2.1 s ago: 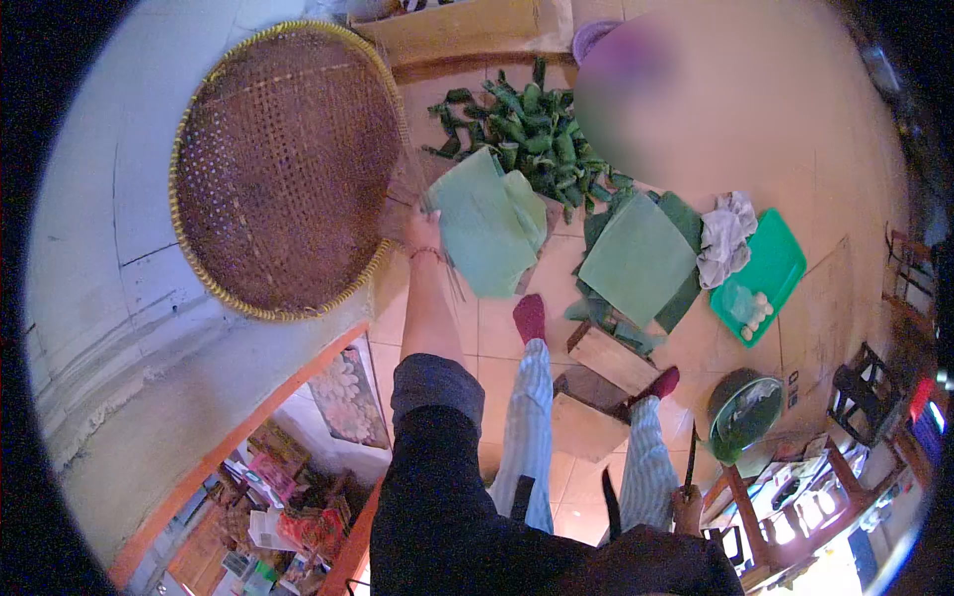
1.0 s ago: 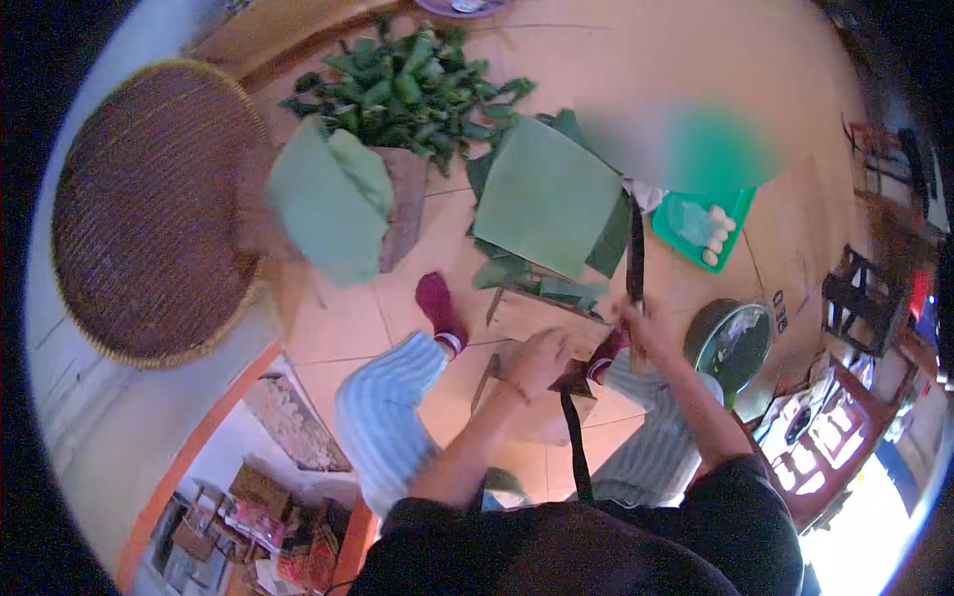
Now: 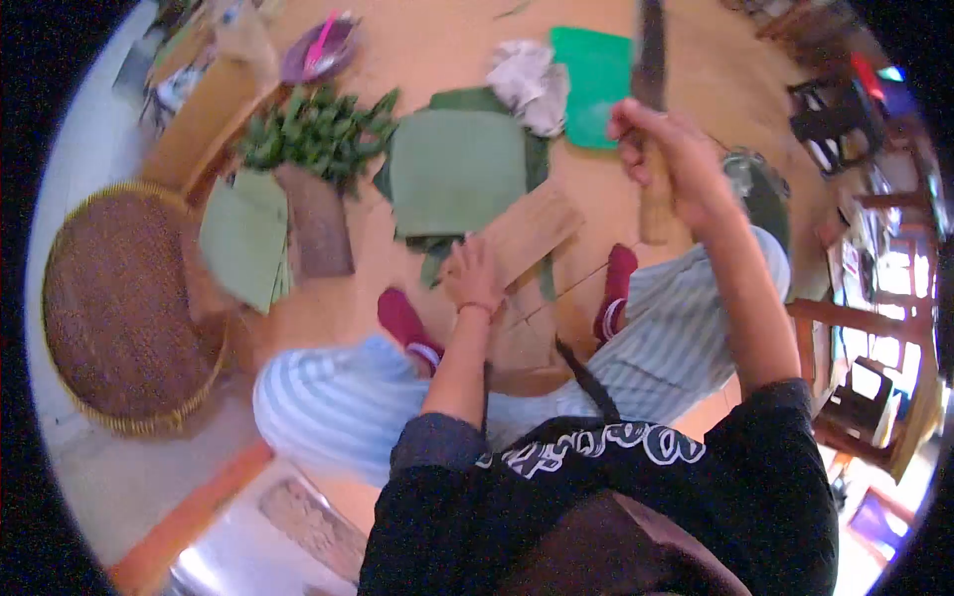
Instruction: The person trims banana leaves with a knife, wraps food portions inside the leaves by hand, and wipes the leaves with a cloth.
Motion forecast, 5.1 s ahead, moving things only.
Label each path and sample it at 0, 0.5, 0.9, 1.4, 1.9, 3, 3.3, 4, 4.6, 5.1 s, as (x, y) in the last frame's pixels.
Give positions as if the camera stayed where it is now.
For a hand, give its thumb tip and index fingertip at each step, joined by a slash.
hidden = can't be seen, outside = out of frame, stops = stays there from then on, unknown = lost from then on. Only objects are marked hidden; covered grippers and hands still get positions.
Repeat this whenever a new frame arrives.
large knife with wooden handle: (651, 104) (651, 135) (608, 133) (476, 126) (498, 176) (485, 224) (404, 250) (421, 236) (471, 218) (485, 254)
thin bamboo stick: (218, 304) (218, 304) (218, 304) (218, 304) (218, 304) (185, 384) (189, 482) (378, 352) (458, 294) (475, 311)
left hand: (492, 277)/(482, 241) (491, 212)/(469, 181) (209, 151)/(203, 147) (207, 325)/(207, 324) (218, 315)/(221, 321) (219, 400)/(224, 404) (166, 497)/(164, 489) (372, 375)/(370, 363) (464, 300)/(463, 303) (477, 285)/(464, 274)
right hand: (614, 110)/(606, 128) (624, 186)/(621, 200) (579, 163)/(577, 172) (476, 192)/(486, 207) (490, 206)/(498, 219) (470, 265)/(473, 272) (398, 314)/(387, 304) (404, 292)/(405, 290) (461, 252)/(467, 257) (493, 284)/(504, 272)

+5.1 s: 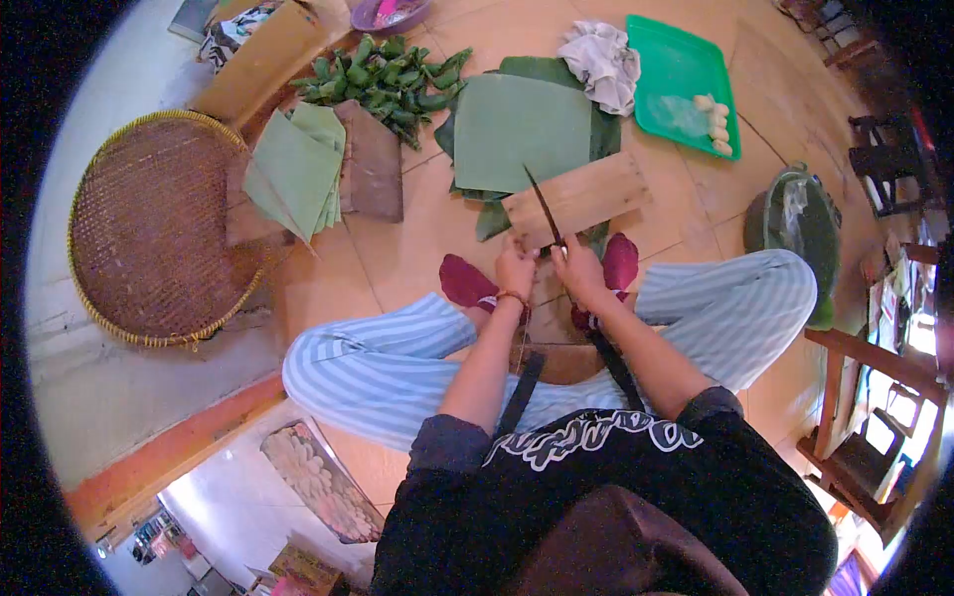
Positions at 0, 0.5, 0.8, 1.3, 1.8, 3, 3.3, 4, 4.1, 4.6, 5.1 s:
large knife with wooden handle: (549, 218) (539, 227) (537, 227) (537, 230) (537, 215) (553, 222) (539, 238) (537, 242) (536, 243) (538, 241) (535, 228)
thin bamboo stick: (528, 276) (535, 274) (537, 275) (535, 274) (502, 279) (527, 274) (536, 279) (533, 290) (533, 290) (533, 287) (531, 281)
left hand: (535, 250)/(522, 236) (544, 255)/(534, 231) (545, 255)/(535, 232) (542, 254)/(537, 231) (508, 251)/(502, 232) (532, 248)/(528, 225) (534, 256)/(533, 234) (532, 257)/(533, 237) (533, 256)/(535, 236) (539, 272)/(531, 236) (536, 263)/(527, 231)
right hand: (553, 249)/(565, 240) (549, 254)/(560, 251) (547, 256)/(558, 252) (543, 252)/(551, 246) (544, 250)/(553, 244) (555, 267)/(568, 254) (554, 274)/(567, 270) (548, 284)/(559, 277) (549, 284)/(560, 276) (549, 281)/(559, 272) (545, 266)/(559, 262)

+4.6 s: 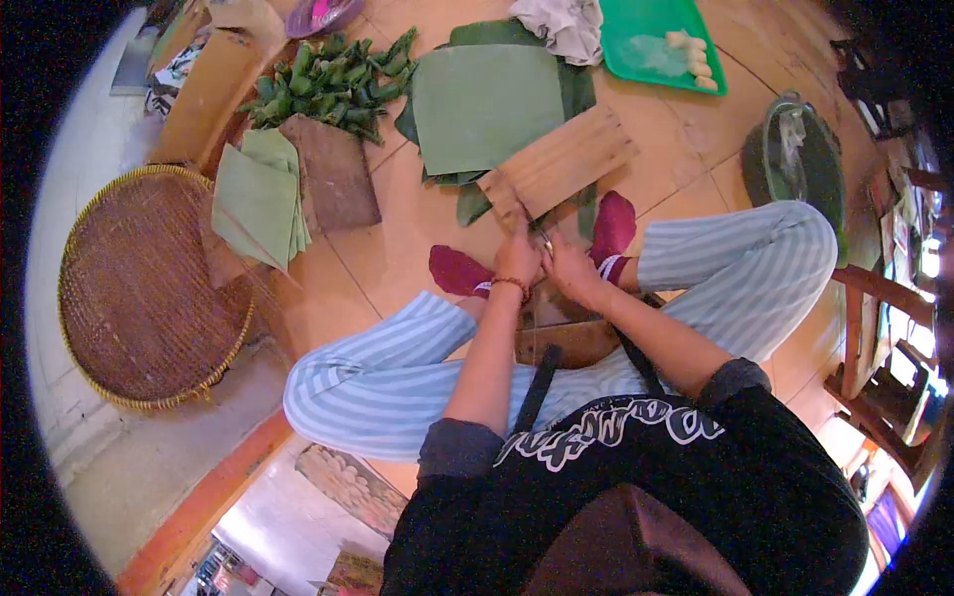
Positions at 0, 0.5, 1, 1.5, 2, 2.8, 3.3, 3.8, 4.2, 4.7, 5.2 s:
large knife with wooden handle: (525, 213) (518, 200) (520, 218) (518, 213) (516, 210) (520, 218) (522, 216) (520, 212) (517, 215) (506, 205) (519, 218)
thin bamboo stick: (529, 261) (526, 256) (525, 256) (523, 258) (517, 256) (523, 250) (526, 252) (522, 247) stops
left hand: (532, 244)/(517, 208) (527, 236)/(512, 204) (519, 231)/(512, 206) (527, 243)/(509, 204) (524, 242)/(508, 210) (521, 232)/(509, 203) (537, 239)/(508, 204) (525, 235)/(506, 203) (523, 237)/(506, 207) (523, 234)/(503, 203) (518, 230)/(516, 215)
right hand: (544, 254)/(553, 241) (536, 238)/(551, 231) (538, 255)/(550, 241) (538, 250)/(551, 239) (534, 245)/(545, 237) (541, 246)/(554, 237) (539, 248)/(551, 238) (541, 245)/(552, 236) (538, 248)/(550, 238) (528, 243)/(539, 228) (541, 250)/(553, 240)

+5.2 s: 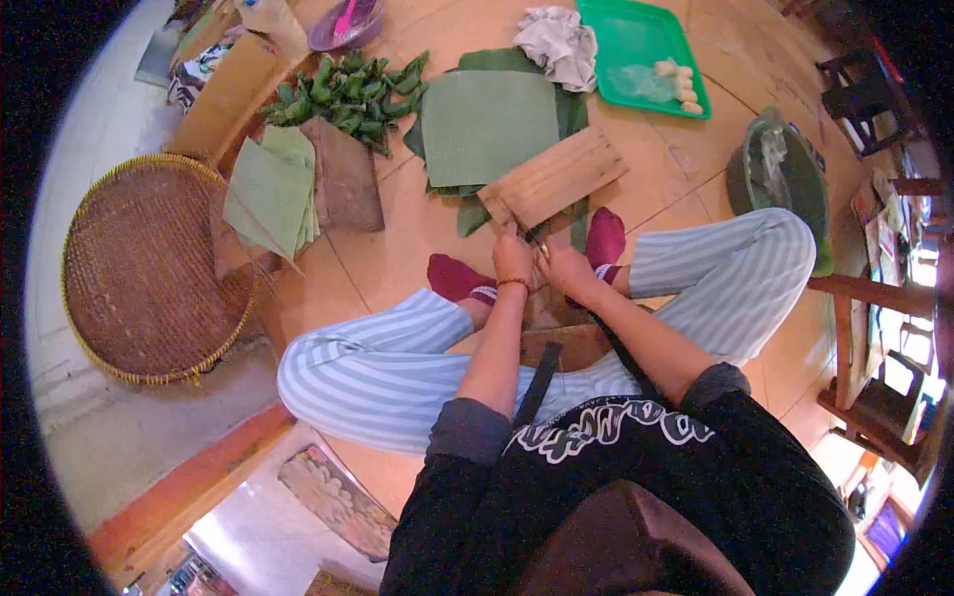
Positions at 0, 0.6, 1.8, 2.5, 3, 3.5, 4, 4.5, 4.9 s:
left hand: (518, 236)/(516, 223) (533, 251)/(508, 216) (522, 244)/(510, 219) (528, 247)/(505, 214) (527, 245)/(506, 217) (528, 251)/(507, 217) (518, 242)/(508, 218) (526, 247)/(507, 220) (518, 240)/(508, 213)

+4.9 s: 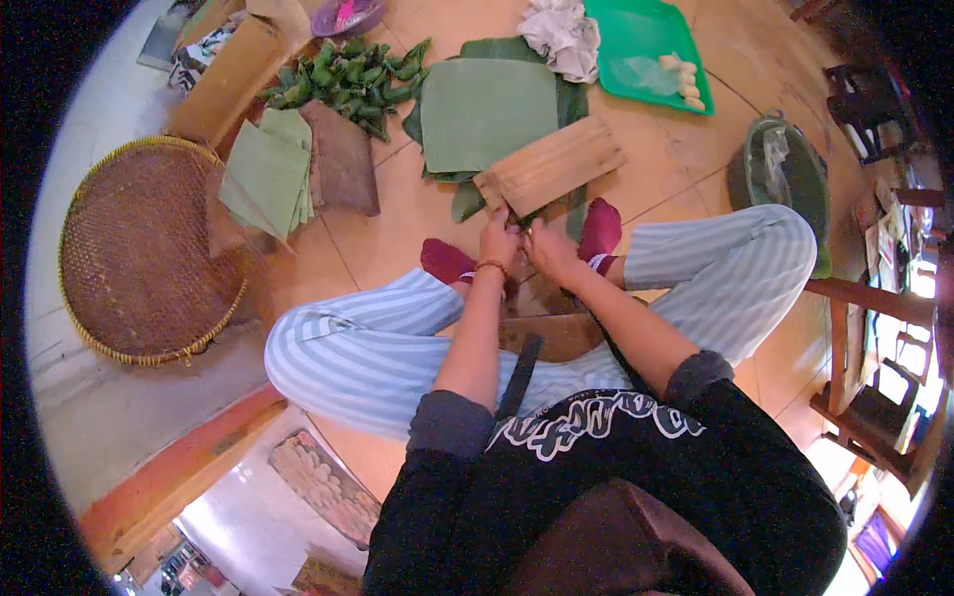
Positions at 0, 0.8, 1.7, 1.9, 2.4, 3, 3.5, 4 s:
left hand: (514, 226)/(505, 198) (507, 218)/(507, 207) (518, 236)/(500, 202) (514, 238)/(498, 202) (518, 234)/(504, 203) (527, 242)/(502, 209) (513, 235)/(498, 199) (510, 231)/(500, 203)

